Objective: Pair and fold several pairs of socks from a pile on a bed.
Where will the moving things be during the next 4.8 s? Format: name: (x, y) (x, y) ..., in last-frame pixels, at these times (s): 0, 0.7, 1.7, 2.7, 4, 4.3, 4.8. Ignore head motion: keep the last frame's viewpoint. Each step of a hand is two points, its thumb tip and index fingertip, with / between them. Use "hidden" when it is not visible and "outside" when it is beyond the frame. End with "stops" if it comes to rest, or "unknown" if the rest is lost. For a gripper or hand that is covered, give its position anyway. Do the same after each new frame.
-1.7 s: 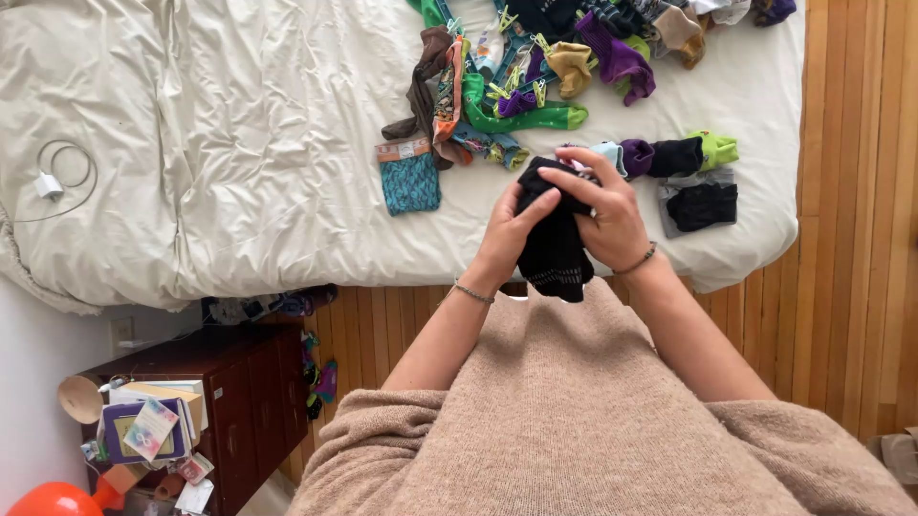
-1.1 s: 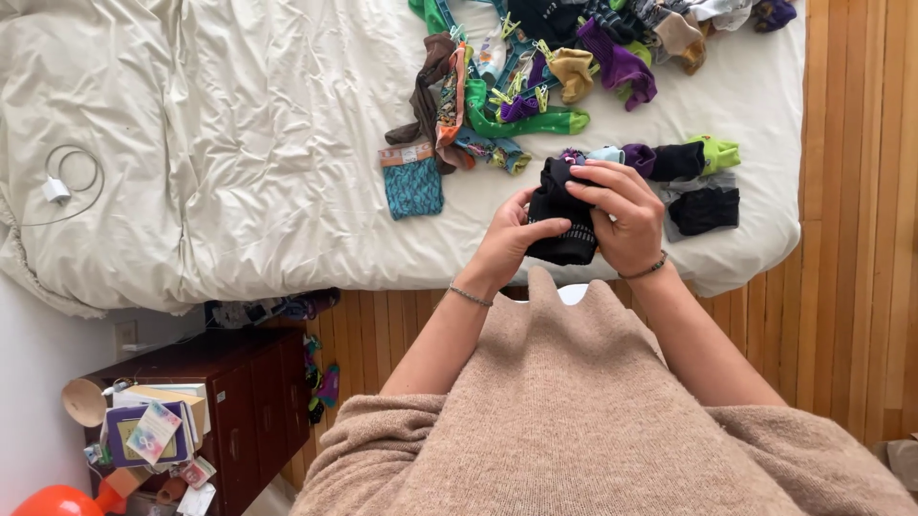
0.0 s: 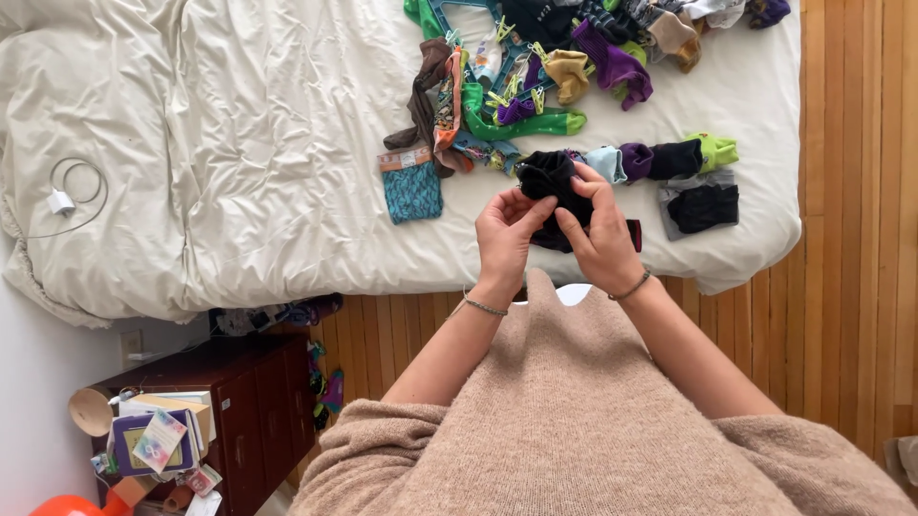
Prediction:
black sock pair: (552, 189) (549, 200) (525, 216) (564, 247) (570, 255) (551, 220) (561, 196)
left hand: (548, 200)/(534, 194) (526, 203)/(535, 210) (483, 172)/(492, 171) (538, 202)/(543, 210) (551, 226)/(554, 225) (562, 241)/(545, 220) (543, 228)/(526, 222)
right hand: (558, 211)/(573, 182) (556, 222)/(563, 198) (550, 217)/(532, 211) (561, 229)/(550, 229) (582, 232)/(581, 229) (569, 231)/(578, 217) (569, 216)/(579, 213)

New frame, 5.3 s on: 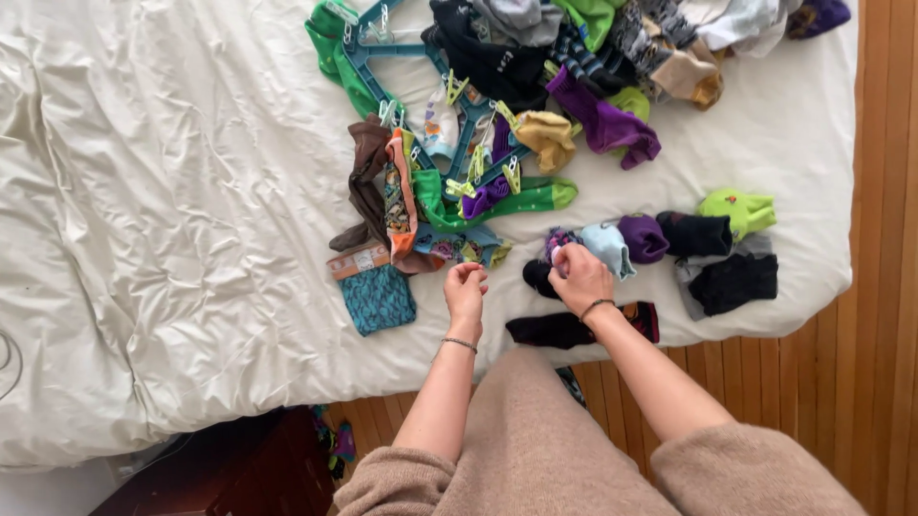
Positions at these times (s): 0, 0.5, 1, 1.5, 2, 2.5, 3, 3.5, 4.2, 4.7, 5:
black sock pair: (539, 277) (524, 257) stops
purple and lime sock pair: (605, 120) (558, 137) (535, 144) (528, 139) (520, 122) (546, 115) (578, 241) (601, 481) (568, 456) (577, 477) outside
left hand: (480, 271)/(478, 266) (494, 239)/(494, 236) (519, 74)/(509, 87) (506, 53)/(512, 71) (503, 13)/(513, 33) outside/(510, 26) (571, 203)/(582, 192) (579, 411)/(593, 375) (450, 320)/(434, 287) (531, 409)/(517, 338) outside/(641, 467)
right hand: (554, 269)/(561, 260) (570, 153)/(593, 137) (540, 157)/(542, 147) (536, 158)/(537, 150) (524, 166)/(530, 145) (538, 154)/(541, 131) (574, 249)/(571, 215) (588, 458)/(589, 407) (707, 499)/(720, 454) (731, 508)/(762, 515) outside/(694, 381)

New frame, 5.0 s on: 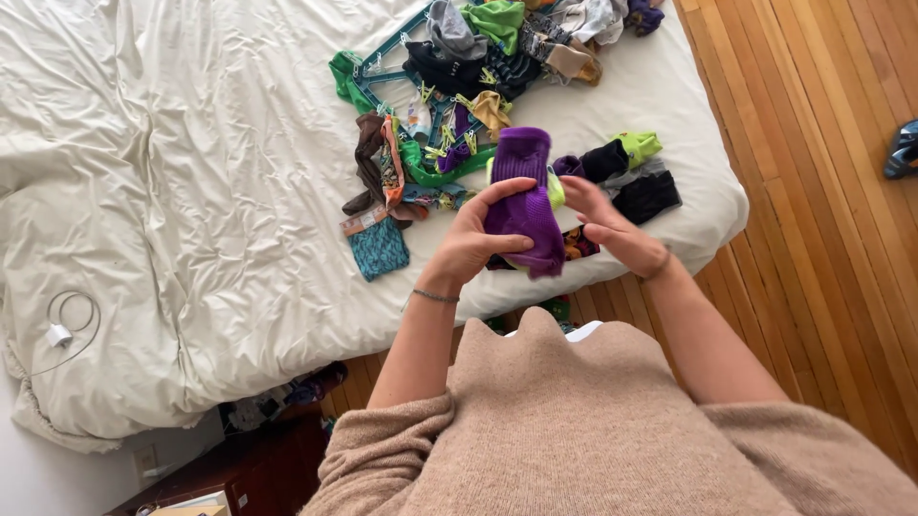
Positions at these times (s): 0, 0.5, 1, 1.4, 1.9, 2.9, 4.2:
purple and lime sock pair: (524, 205) (496, 202) (485, 189) (555, 247) (521, 228) (539, 224) (540, 206)
left hand: (529, 242)/(527, 179) (486, 220)/(489, 151) (486, 216)/(477, 141) (561, 291)/(564, 299) (498, 221)/(522, 221) (540, 247)/(525, 221) (499, 224)/(511, 220)
right hand: (585, 227)/(570, 184) (570, 263)/(559, 244) (571, 265)/(541, 265) (572, 177)/(559, 204) (539, 239)/(522, 245) (568, 204)/(545, 207) (553, 217)/(565, 187)

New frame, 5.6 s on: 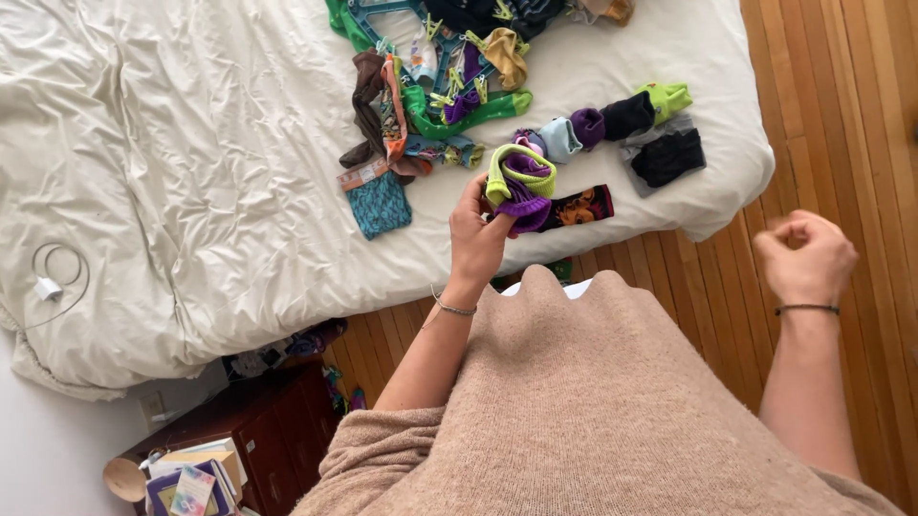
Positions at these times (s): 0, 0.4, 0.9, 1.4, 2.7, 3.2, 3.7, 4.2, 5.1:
purple and lime sock pair: (519, 186) (559, 195) (548, 181) (541, 189) (529, 221) (565, 227) (541, 234) (506, 203) (458, 210)
left hand: (521, 200)/(508, 174) (546, 218)/(540, 178) (527, 213)/(527, 196) (510, 202)/(527, 198) (497, 190)/(507, 188) (519, 232)/(529, 199) (519, 205)/(511, 205) (518, 259)/(518, 262) (497, 296)/(500, 289)
right hand: (746, 235)/(780, 224) (549, 237)/(566, 144) (555, 184)/(553, 155) (539, 197)/(542, 166) (548, 194)/(527, 198) (573, 197)/(550, 201) (544, 212)/(528, 222) (515, 225)/(515, 228) (506, 168)/(512, 175)

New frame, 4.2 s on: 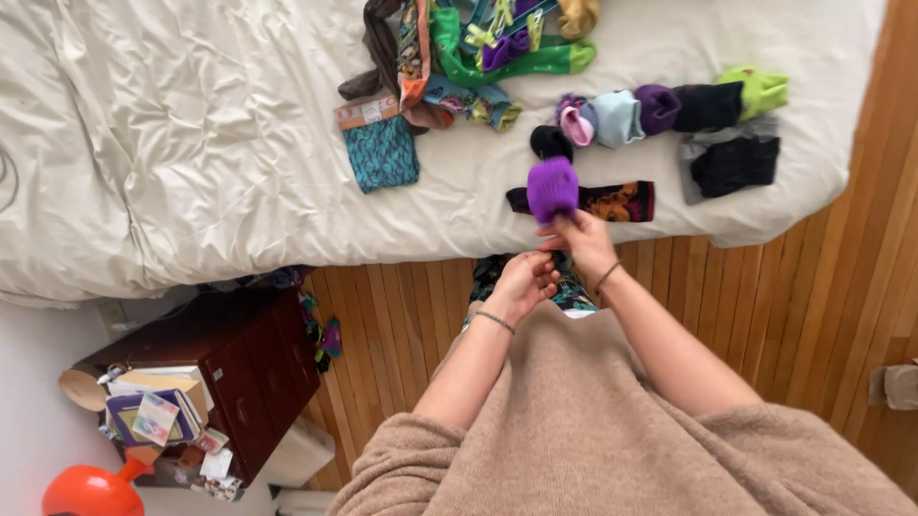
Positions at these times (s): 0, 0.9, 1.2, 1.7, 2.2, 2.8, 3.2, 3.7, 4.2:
purple and lime sock pair: (552, 189) (485, 165) stops
dark purple sock: (506, 46) (506, 46) (506, 46) (506, 46) (499, 68) (497, 76) (514, 68) (585, 146) (619, 259)
lime green sock: hidden hidden hidden hidden hidden (482, 58) (490, 63) (563, 119) (540, 221)
left hand: (546, 251)/(546, 254) (509, 263)/(514, 255) (514, 250)/(520, 212) (521, 191)/(526, 186) (476, 36)/(462, 41) (469, 36)/(468, 51) (467, 27)/(460, 52) (545, 158)/(531, 110) (544, 211)/(541, 170)
right hand: (555, 218)/(553, 217) (561, 124)/(564, 133) (556, 120)/(556, 128) (503, 101)/(507, 98) (494, 84)/(495, 54) (488, 86)/(497, 53) (499, 96)/(503, 67) (563, 151)/(567, 122) (698, 217)/(644, 217)

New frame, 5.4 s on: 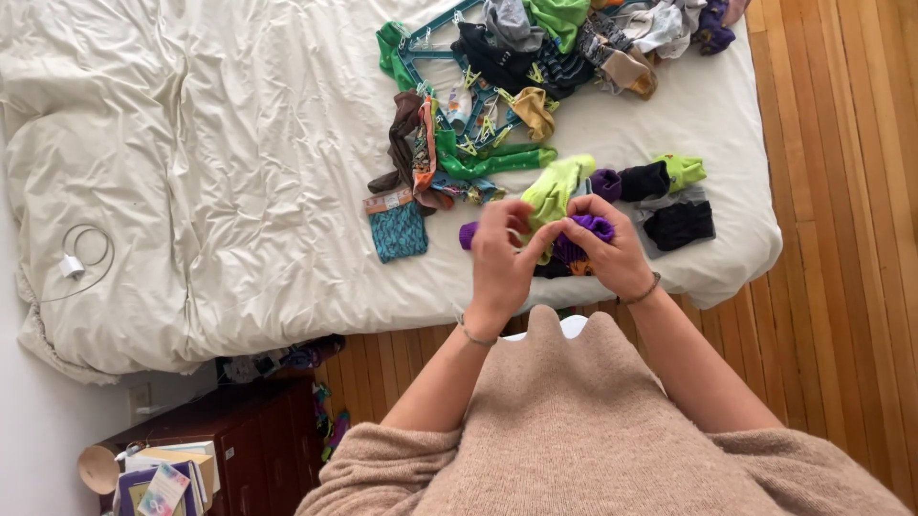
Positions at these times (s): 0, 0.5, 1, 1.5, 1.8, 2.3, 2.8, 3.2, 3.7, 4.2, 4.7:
dark purple sock: (582, 236) (581, 236) (535, 294) (552, 255) (563, 274) (556, 262) (562, 257) (562, 256) (557, 259) (556, 254) (532, 244)
lime green sock: (554, 191) (564, 190) (552, 209) (547, 194) (547, 209) (546, 209) (531, 220) (543, 217) (539, 223) (549, 191) (604, 183)
left hand: (551, 219)/(518, 203) (511, 208)/(514, 209) (513, 202)/(509, 195) (480, 183)/(499, 191) (520, 168)/(521, 180) (534, 208)/(512, 213) (506, 199)/(512, 201) (529, 219)/(527, 218) (509, 202)/(522, 204) (515, 202)/(502, 199) (537, 257)/(544, 227)
right hand: (566, 222)/(566, 219) (579, 210)/(571, 207) (565, 213)/(550, 217) (581, 194)/(568, 191) (562, 227)/(551, 219) (568, 213)/(555, 213) (558, 229)/(552, 223) (572, 211)/(567, 206) (554, 244)/(544, 219) (584, 206)/(573, 202) (627, 189)/(611, 185)

